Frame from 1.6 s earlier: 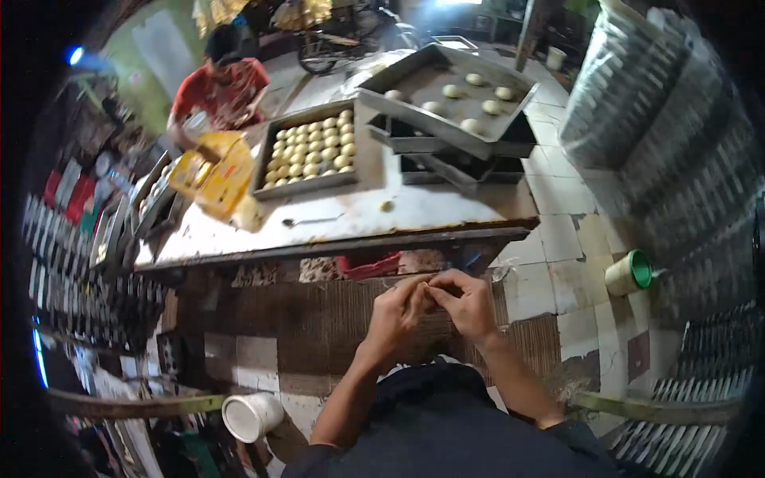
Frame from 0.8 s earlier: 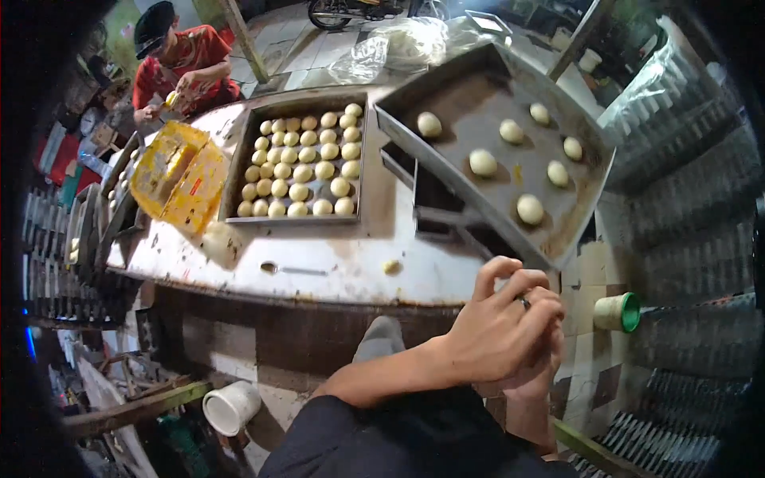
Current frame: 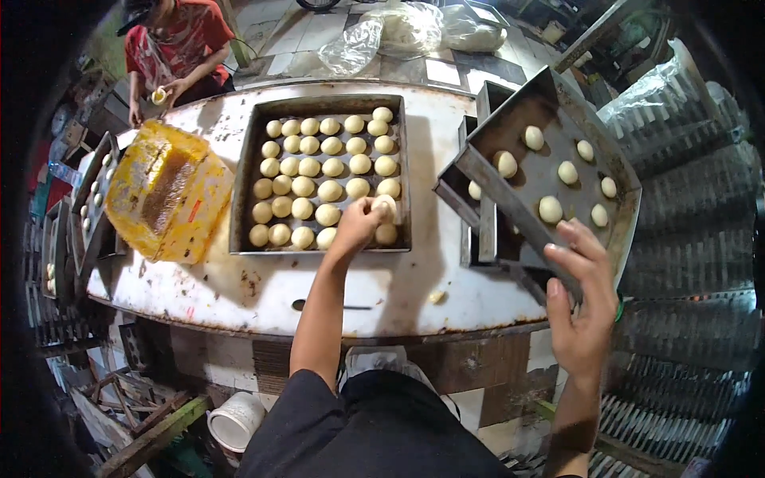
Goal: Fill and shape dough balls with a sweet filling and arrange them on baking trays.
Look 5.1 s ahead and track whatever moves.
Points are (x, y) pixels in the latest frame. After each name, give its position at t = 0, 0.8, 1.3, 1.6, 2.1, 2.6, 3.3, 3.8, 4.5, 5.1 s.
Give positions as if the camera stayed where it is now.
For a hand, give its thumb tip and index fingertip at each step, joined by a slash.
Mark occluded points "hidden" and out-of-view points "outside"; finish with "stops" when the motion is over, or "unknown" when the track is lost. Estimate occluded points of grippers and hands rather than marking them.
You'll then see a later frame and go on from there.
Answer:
metal spoon: (347, 307) (334, 291) (163, 220) (165, 229) (168, 249) (288, 306) (361, 287) stops
dough ball: (382, 208) (220, 313) (146, 269) (144, 283) (183, 270) (251, 304) (231, 475) outside hidden hidden
left hand: (381, 207)/(377, 207) (211, 310)/(224, 305) (144, 264)/(154, 265) (143, 277)/(151, 282) (183, 271)/(195, 264) (222, 302)/(248, 292) (230, 476)/(220, 449) outside (504, 449)/(497, 439) (625, 377)/(643, 339)
right hand: (563, 278)/(558, 248) (345, 299)/(345, 292) (172, 214)/(172, 211) (178, 226)/(181, 225) (177, 263)/(176, 253) (302, 309)/(303, 308) outside/(229, 472) outside (500, 444)/(499, 441) (628, 352)/(605, 329)

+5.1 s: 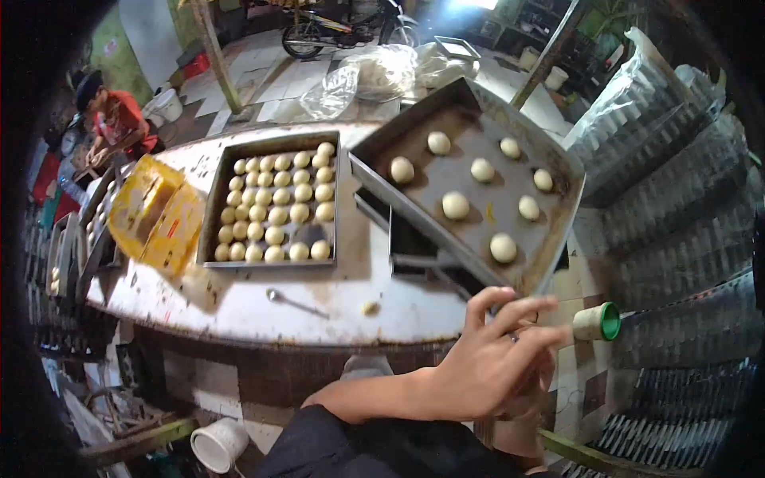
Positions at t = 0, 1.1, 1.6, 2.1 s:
right hand: (549, 345)/(512, 320) outside outside/(400, 476) outside

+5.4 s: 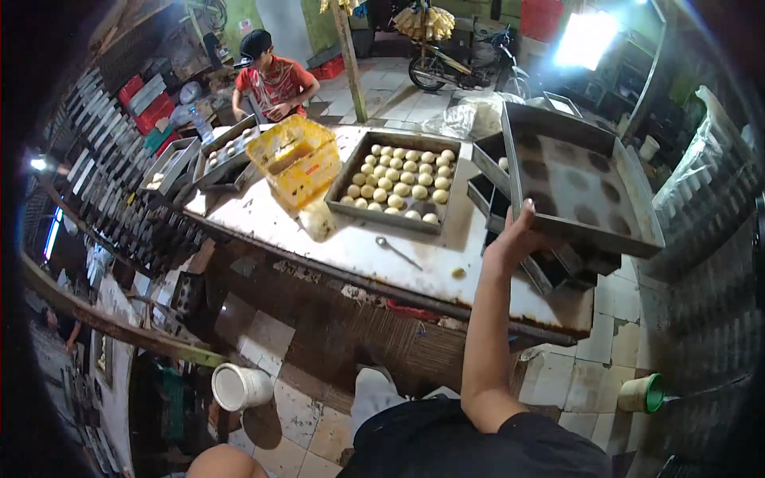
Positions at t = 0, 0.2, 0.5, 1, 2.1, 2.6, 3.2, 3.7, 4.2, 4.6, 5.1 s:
metal spoon: (397, 252) (397, 252) (397, 252) (397, 252) (394, 246) (283, 157) (281, 184) (306, 202) (383, 247) stops
metal baking tray: (576, 185) (563, 177) (560, 164) stops
dough ball: (396, 202) (396, 202) (396, 202) (402, 212) (279, 245) (249, 201) (235, 207) (296, 201) (296, 240) (237, 317) (261, 371)
right hand: (530, 204)/(570, 227) (528, 230)/(563, 239) (528, 225)/(554, 220) (499, 215)/(530, 209) (403, 254)/(408, 253) (299, 157)/(297, 155) (292, 183)/(294, 184) (313, 211)/(315, 207) (327, 251)/(329, 234) (247, 324)/(243, 312) (263, 373)/(262, 366)

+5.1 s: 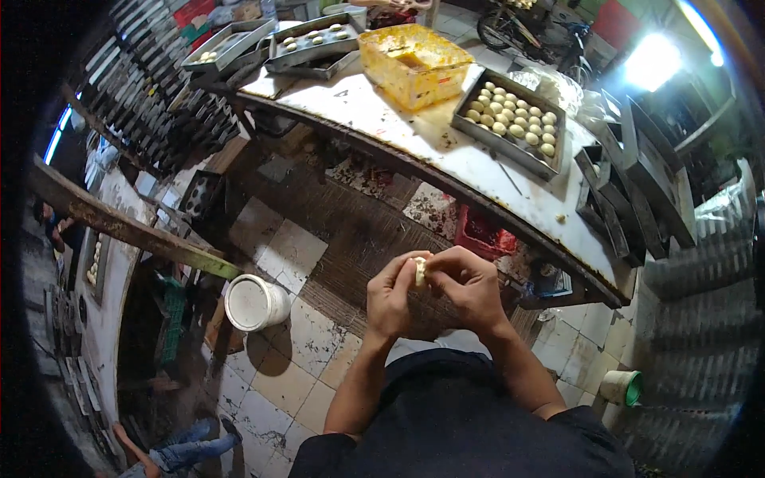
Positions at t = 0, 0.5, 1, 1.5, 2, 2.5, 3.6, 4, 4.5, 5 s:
metal spoon: (507, 176) (507, 176) (507, 176) (507, 176) (507, 176) (495, 158) (395, 88) (421, 76) (499, 168) (504, 176)
dough ball: (420, 271) (523, 222) (591, 186) (633, 163) stops
dough ball: (540, 164) (540, 164) (540, 164) (540, 164) (534, 147) (435, 159) (359, 109) (422, 101) (458, 118) (402, 143)
left hand: (409, 261)/(425, 253) (569, 290)/(558, 301) (613, 253)/(606, 251) (537, 167)/(532, 162) (541, 149)/(540, 149) (434, 147)/(440, 154) (358, 105)/(362, 113) (422, 98)/(428, 105) (452, 113)/(457, 115) (400, 138)/(410, 135)
right hand: (431, 274)/(430, 264) (570, 301)/(569, 295) (610, 257)/(598, 248) (642, 169)/(646, 160) (597, 159)/(595, 156) (493, 171)/(495, 171) (405, 93)/(405, 94) (429, 84)/(430, 84) (500, 177)/(502, 174) (425, 156)/(416, 138)

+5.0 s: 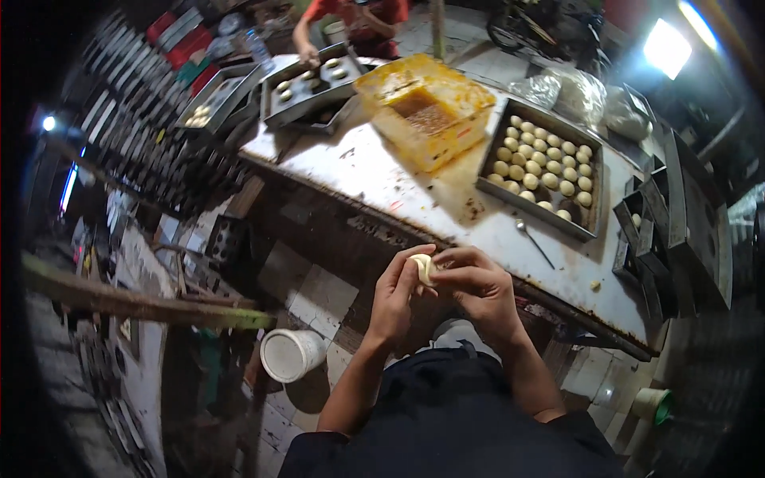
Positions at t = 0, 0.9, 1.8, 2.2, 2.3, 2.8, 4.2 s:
metal spoon: (534, 243) (534, 243) (534, 243) (534, 243) (534, 243) (534, 243) (408, 132)
dough ball: (422, 270) (489, 386) (665, 285) (697, 252) stops
dough ball: (563, 216) (563, 216) (563, 216) (562, 216) (548, 222) (557, 215) (346, 144)
left hand: (419, 264)/(432, 249) (490, 379)/(497, 371) (667, 327)/(676, 311) (577, 221)/(568, 212) (557, 228)/(548, 216) (569, 217)/(569, 213) (336, 133)/(349, 137)
right hand: (449, 289)/(437, 275) (500, 392)/(500, 385) (659, 331)/(653, 318) (699, 264)/(702, 251) (695, 265)/(698, 254) (651, 273)/(645, 269) (424, 132)/(423, 134)

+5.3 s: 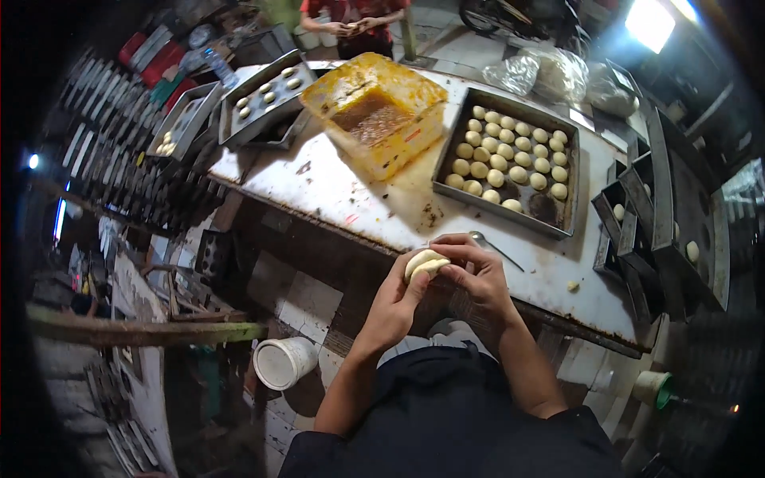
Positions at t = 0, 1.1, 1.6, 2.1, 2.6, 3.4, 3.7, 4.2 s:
metal spoon: (496, 251) (496, 251) (496, 251) (496, 251) (496, 251) (485, 243) (424, 145) (369, 158)
dough ball: (426, 265) (434, 409) (607, 394) (726, 289) (708, 270) (708, 270) (708, 270) hidden
dough ball: (512, 207) (512, 207) (512, 207) (512, 207) (504, 212) (415, 251) (340, 214) (313, 167)
left hand: (424, 272)/(430, 253) (432, 412)/(445, 404) (618, 397)/(613, 391) (619, 263)/(615, 238) (506, 214)/(496, 207) (408, 242)/(415, 245) (340, 209)/(348, 212) (315, 168)/(323, 172)
right hand: (443, 278)/(434, 251) (445, 428)/(442, 419) (616, 398)/(618, 367) (720, 295)/(727, 281) (722, 294)/(724, 286) (492, 250)/(495, 244) (436, 154)/(434, 152) (381, 151)/(382, 152)

